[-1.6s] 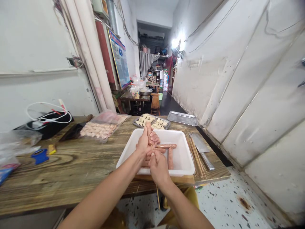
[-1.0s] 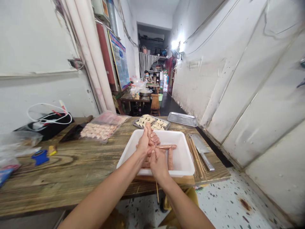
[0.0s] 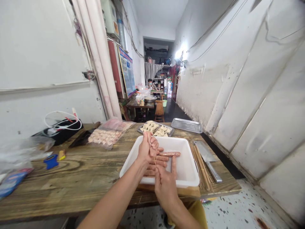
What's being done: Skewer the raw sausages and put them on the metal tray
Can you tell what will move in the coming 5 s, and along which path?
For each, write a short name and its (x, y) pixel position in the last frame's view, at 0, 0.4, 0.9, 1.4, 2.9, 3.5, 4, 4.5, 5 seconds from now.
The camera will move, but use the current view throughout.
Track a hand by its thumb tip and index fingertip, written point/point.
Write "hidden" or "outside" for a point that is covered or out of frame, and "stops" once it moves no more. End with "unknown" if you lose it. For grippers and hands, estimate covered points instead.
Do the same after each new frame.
raw pink sausage: (150, 144) (150, 143) (151, 144) (152, 144) (149, 141) (151, 142) (151, 141) (154, 140) (162, 142)
thin bamboo skewer: (155, 163) (155, 163) (155, 161) (155, 161) (154, 159) (155, 163) (155, 161) (162, 154) (177, 158)
left hand: (147, 130)/(152, 136) (146, 130)/(152, 137) (147, 131)/(152, 138) (146, 131)/(152, 141) (143, 130)/(151, 133) (146, 130)/(152, 140) (147, 130)/(152, 139) (148, 130)/(156, 130) (156, 134)/(155, 137)
right hand: (158, 169)/(152, 170) (157, 168)/(151, 169) (157, 165)/(150, 166) (157, 163)/(150, 168) (156, 162)/(151, 164) (157, 166)/(151, 160) (157, 164)/(150, 165) (163, 154)/(159, 163) (179, 159)/(174, 157)

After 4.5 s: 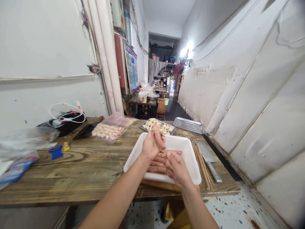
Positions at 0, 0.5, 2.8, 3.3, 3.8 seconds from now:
raw pink sausage: (158, 137) (166, 140) (259, 164) (256, 182) (204, 164)
thin bamboo skewer: (166, 151) (179, 156) (257, 188) (258, 209) (210, 190)
left hand: (153, 127)/(160, 128) (161, 132)/(160, 134) unknown
right hand: (167, 152)/(162, 160) (182, 157)/(177, 155) (263, 193)/(248, 192) (257, 213)/(251, 214) (209, 197)/(207, 200)

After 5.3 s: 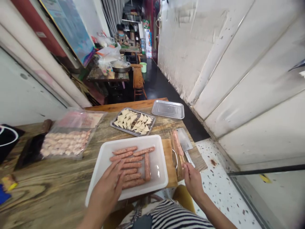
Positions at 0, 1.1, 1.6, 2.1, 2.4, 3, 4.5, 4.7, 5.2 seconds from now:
raw pink sausage: (178, 142) hidden (108, 155) (135, 116) (138, 120) (150, 110) (165, 114) (165, 113) (164, 104)
thin bamboo skewer: (183, 160) hidden (124, 165) (142, 136) (144, 135) (148, 124) (155, 122) stops
left hand: (125, 174)/(127, 161) outside (59, 228)/(70, 214) unknown

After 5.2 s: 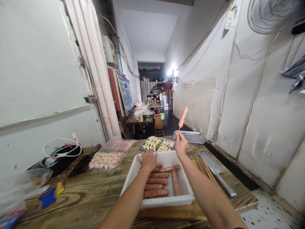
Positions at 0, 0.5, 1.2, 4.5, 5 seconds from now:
raw pink sausage: (183, 117) (176, 109) (171, 114) hidden (188, 140)
thin bamboo skewer: (179, 130) (173, 124) (171, 129) hidden (196, 143)
right hand: (178, 133)/(175, 132) (172, 128)/(170, 123) (170, 133)/(168, 129) unknown

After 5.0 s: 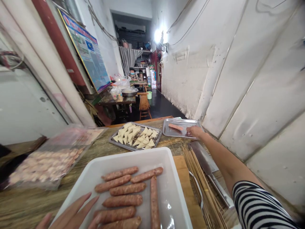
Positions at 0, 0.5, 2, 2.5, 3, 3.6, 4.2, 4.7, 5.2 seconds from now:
raw pink sausage: (154, 202) (154, 202) (154, 202) hidden hidden (113, 171) stops
thin bamboo skewer: hidden hidden (211, 159) (196, 192) outside outside outside outside outside
right hand: (186, 132)/(186, 130) (198, 150)/(199, 151) (215, 190)/(218, 194) outside outside outside outside outside outside

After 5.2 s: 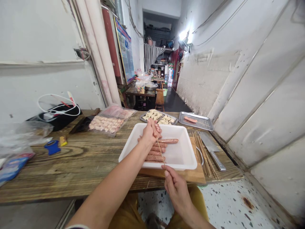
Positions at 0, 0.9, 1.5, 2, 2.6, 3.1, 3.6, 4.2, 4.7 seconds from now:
thin bamboo skewer: (162, 154) (160, 153) (160, 153) (159, 153) (159, 152) (159, 151) (159, 150) (163, 188) (167, 193)
right hand: (165, 172)/(160, 167) (162, 168)/(156, 160) (161, 165)/(156, 157) (160, 162)/(155, 159) (160, 157)/(153, 156) (160, 155)/(153, 157) (159, 151)/(152, 151) stops

